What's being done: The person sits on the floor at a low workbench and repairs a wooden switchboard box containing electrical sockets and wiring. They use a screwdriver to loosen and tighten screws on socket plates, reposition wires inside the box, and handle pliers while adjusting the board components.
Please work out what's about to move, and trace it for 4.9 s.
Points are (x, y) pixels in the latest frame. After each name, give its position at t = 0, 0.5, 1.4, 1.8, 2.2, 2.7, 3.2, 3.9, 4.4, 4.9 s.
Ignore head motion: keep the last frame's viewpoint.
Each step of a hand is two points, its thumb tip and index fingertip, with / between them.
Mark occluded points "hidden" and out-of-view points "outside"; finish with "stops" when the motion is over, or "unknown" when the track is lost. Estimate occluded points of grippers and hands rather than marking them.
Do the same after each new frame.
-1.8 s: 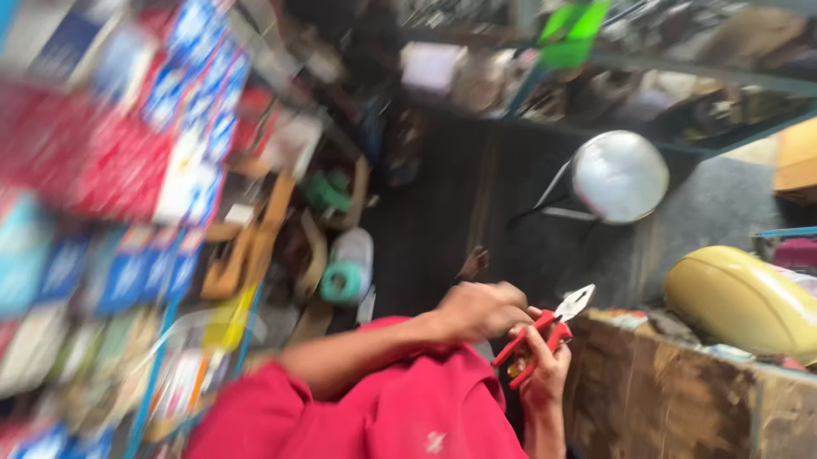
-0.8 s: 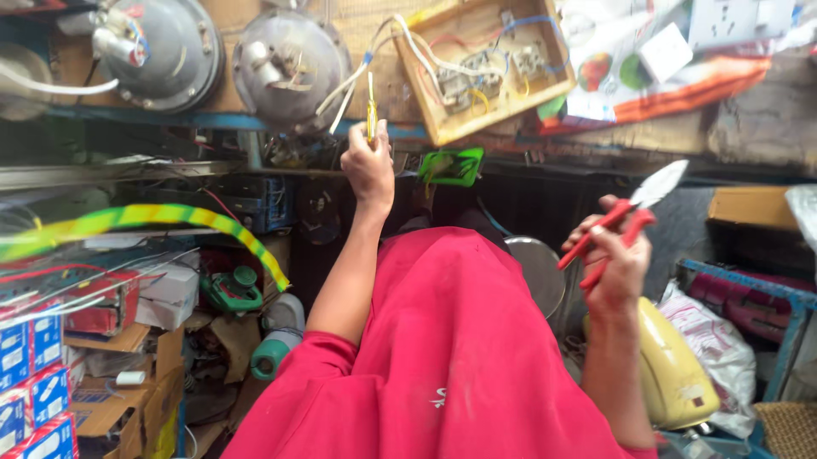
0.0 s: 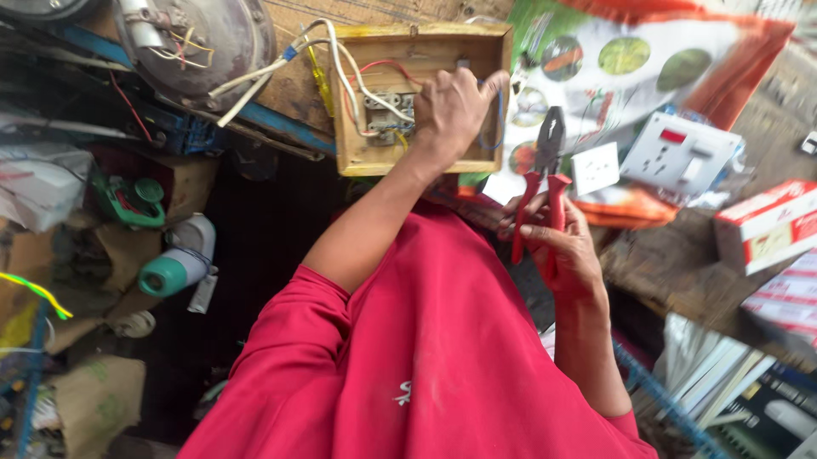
red-handled pliers: (544, 181) (558, 147) (540, 156) (537, 157) (526, 127) (521, 123) (520, 131) (519, 131) (529, 125) (548, 102)
short blue wire: (492, 93) (452, 94) hidden hidden hidden (483, 107) (485, 118) (493, 117) (499, 117) (506, 114)
left hand: (505, 76)/(466, 93) (475, 89)/(466, 54) (487, 137)/(481, 96) (489, 135)/(481, 105) (475, 97)/(479, 102) (479, 109)/(476, 104) (489, 113)/(482, 113) (486, 109)/(496, 117) (497, 131)/(491, 139) (512, 158)/(502, 147)
right hand: (525, 230)/(534, 212) (547, 199)/(542, 174) (532, 207)/(530, 175) (529, 204)/(530, 181) (510, 181)/(517, 164) (518, 179)/(506, 142) (523, 182)/(520, 165) (521, 183)/(510, 157) (529, 202)/(528, 172) (541, 169)/(541, 149)

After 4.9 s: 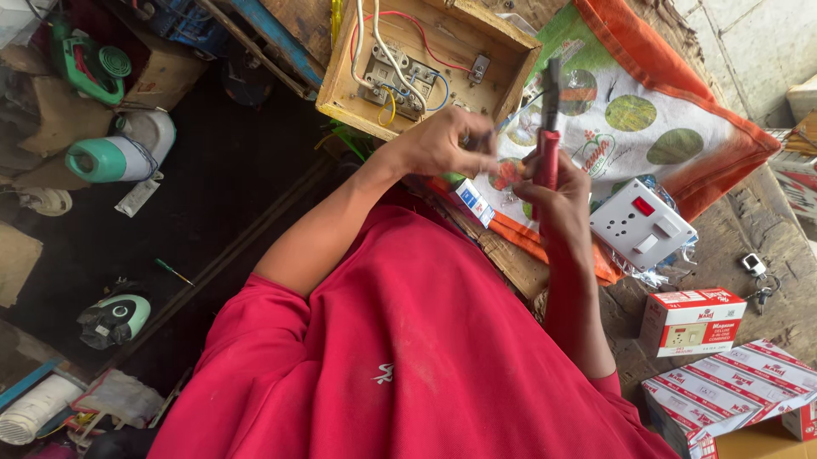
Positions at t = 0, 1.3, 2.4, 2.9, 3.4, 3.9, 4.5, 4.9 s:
red-handled pliers: (548, 131) (517, 163) (503, 166) (502, 166) (512, 165) (515, 160) (512, 169) (506, 171)
short blue wire: (506, 122) (491, 126) (472, 121) (472, 123) (480, 141) (499, 130) (491, 122) (485, 122)
left hand: (495, 170)/(490, 157) (500, 149)/(488, 134) (491, 127)/(484, 128) (489, 130)/(482, 132) (501, 177)/(465, 154) (501, 143)/(487, 149) (501, 136)/(497, 130) (500, 130)/(489, 131)
right hand: (517, 193)/(525, 174) (488, 220)/(497, 192) (474, 217)/(480, 183) (476, 220)/(480, 198) (504, 230)/(501, 200) (473, 218)/(495, 198) (490, 227)/(491, 193) (481, 228)/(486, 204)

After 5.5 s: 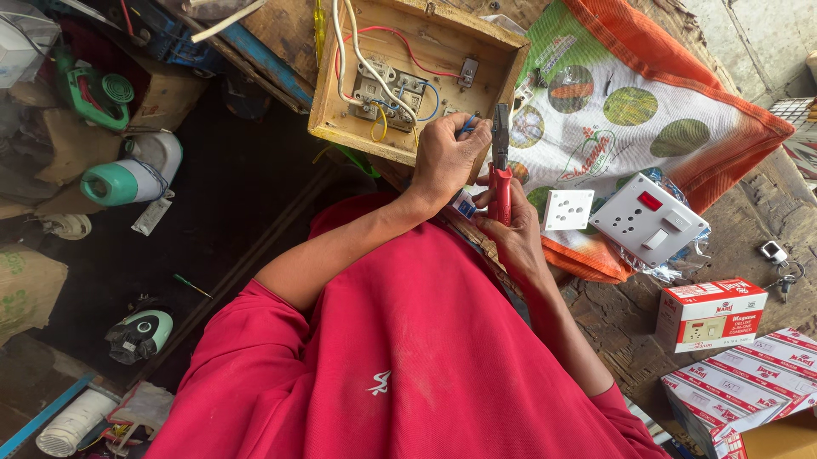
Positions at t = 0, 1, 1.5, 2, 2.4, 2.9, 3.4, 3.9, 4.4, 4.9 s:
red-handled pliers: (500, 168) (509, 167) (571, 164) (524, 162) (512, 159) stops
short blue wire: (468, 126) (481, 142) (478, 151) (477, 141) (483, 146) (479, 144) (481, 146) (474, 140) (478, 143) (495, 136)
left hand: (490, 125)/(481, 140) (497, 161)/(472, 161) (484, 145)/(473, 152) (496, 153)/(480, 156) (493, 157)/(479, 164) (491, 158)/(475, 152) (491, 163)/(476, 155) (489, 154)/(473, 151) (492, 154)/(478, 156) (314, 43)/(302, 47)
right hand: (474, 225)/(477, 190) (494, 235)/(513, 214) (553, 176)/(563, 161) (504, 203)/(530, 173) (506, 166)/(510, 156) (510, 165)/(520, 153) (512, 167)/(507, 167) (521, 155)/(508, 156) (508, 155)/(505, 158) (542, 126)/(538, 136)

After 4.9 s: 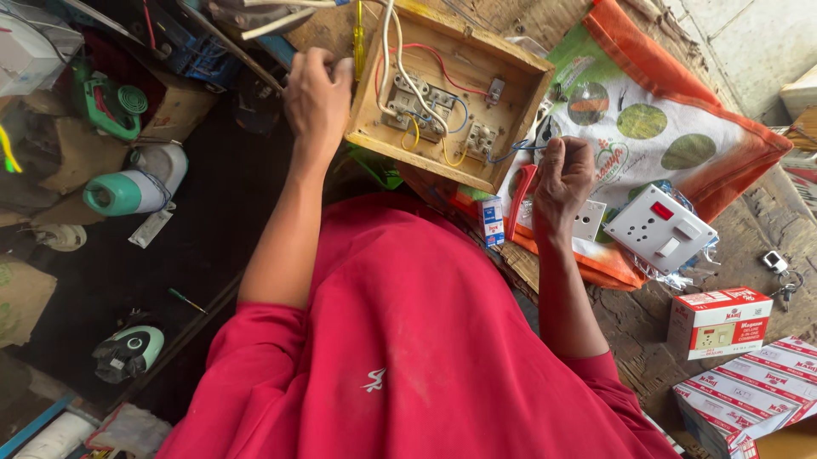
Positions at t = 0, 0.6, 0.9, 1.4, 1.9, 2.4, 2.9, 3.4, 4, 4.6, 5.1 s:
yellow screwdriver: (359, 41) (362, 44) (324, 66) (398, 74) (409, 64) (409, 73) (410, 74) (451, 69) (471, 47) (488, 70) (486, 71)
wooden switchboard box: (448, 99) (451, 98) (457, 103) (460, 108) (464, 114) (461, 112) (455, 104) stops
short blue wire: (513, 149) hidden hidden hidden hidden hidden hidden (510, 161) (516, 165) (498, 105) (508, 103)
left hand: (342, 59)/(329, 62) (368, 69)/(351, 70) (338, 102)/(323, 110) (406, 131)/(392, 126) (408, 116)/(414, 87) (415, 119)/(407, 99) (418, 116)/(406, 96) (459, 109)/(451, 98) (479, 83)/(464, 73) (496, 109)/(483, 94) (492, 105)/(480, 98)
right hand: (557, 140)/(551, 151) (526, 100)/(531, 100) (506, 96)/(517, 102) (506, 106)/(516, 114) (503, 109)/(512, 117) (502, 104)/(508, 109) (514, 106)/(532, 95) (517, 169)/(523, 173) (567, 122)/(586, 117) (503, 124)/(503, 117) (514, 122)/(516, 117)

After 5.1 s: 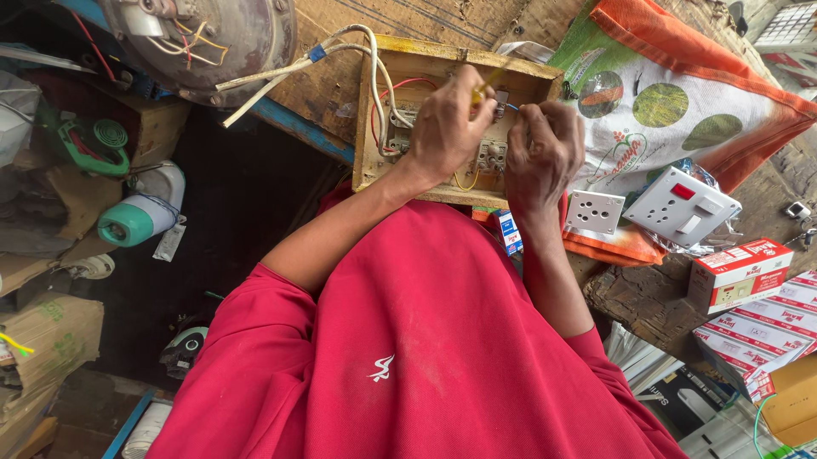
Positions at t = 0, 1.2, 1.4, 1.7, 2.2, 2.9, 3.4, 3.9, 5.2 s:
yellow screwdriver: (486, 84) (486, 84) (503, 95) (579, 99) (558, 125) (552, 116) (549, 116) (545, 113) (535, 103)
short blue wire: (513, 108) (516, 137) stops
left hand: (493, 97)/(479, 93) (480, 101)/(474, 88) (498, 125)/(511, 77) (476, 135)/(509, 87) (367, 102)/(361, 82) (369, 94)/(366, 80) (371, 95)/(368, 80) (371, 95)/(366, 79) (376, 89)/(375, 68)
right hand: (520, 116)/(521, 110) (513, 115)/(521, 104) (514, 114)/(515, 102) (566, 107)/(565, 100) (555, 126)/(572, 120) (546, 113)/(557, 115) (542, 107)/(557, 84) (538, 108)/(552, 95) (551, 106)/(564, 103)

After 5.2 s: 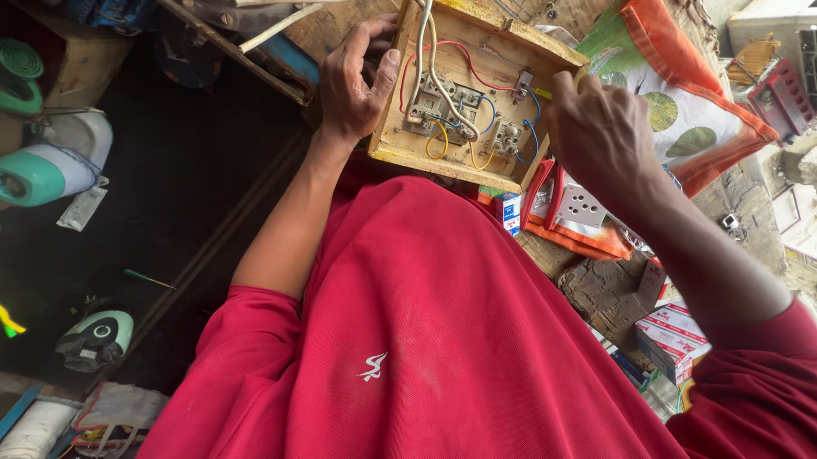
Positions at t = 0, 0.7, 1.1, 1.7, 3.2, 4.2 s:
yellow screwdriver: (545, 94) (553, 90) (558, 88) (564, 95) hidden (622, 57)
wooden switchboard box: (476, 96) (477, 93) (480, 97) (472, 101) (462, 42) (500, 24)
left hand: (396, 51)/(394, 28) (399, 53)/(398, 27) (398, 59)/(397, 31) (382, 64)/(377, 26) (380, 2)/outside outside
right hand: (561, 99)/(572, 98) (562, 101)/(576, 99) (556, 107)/(576, 114) (563, 103)/(573, 98) unknown

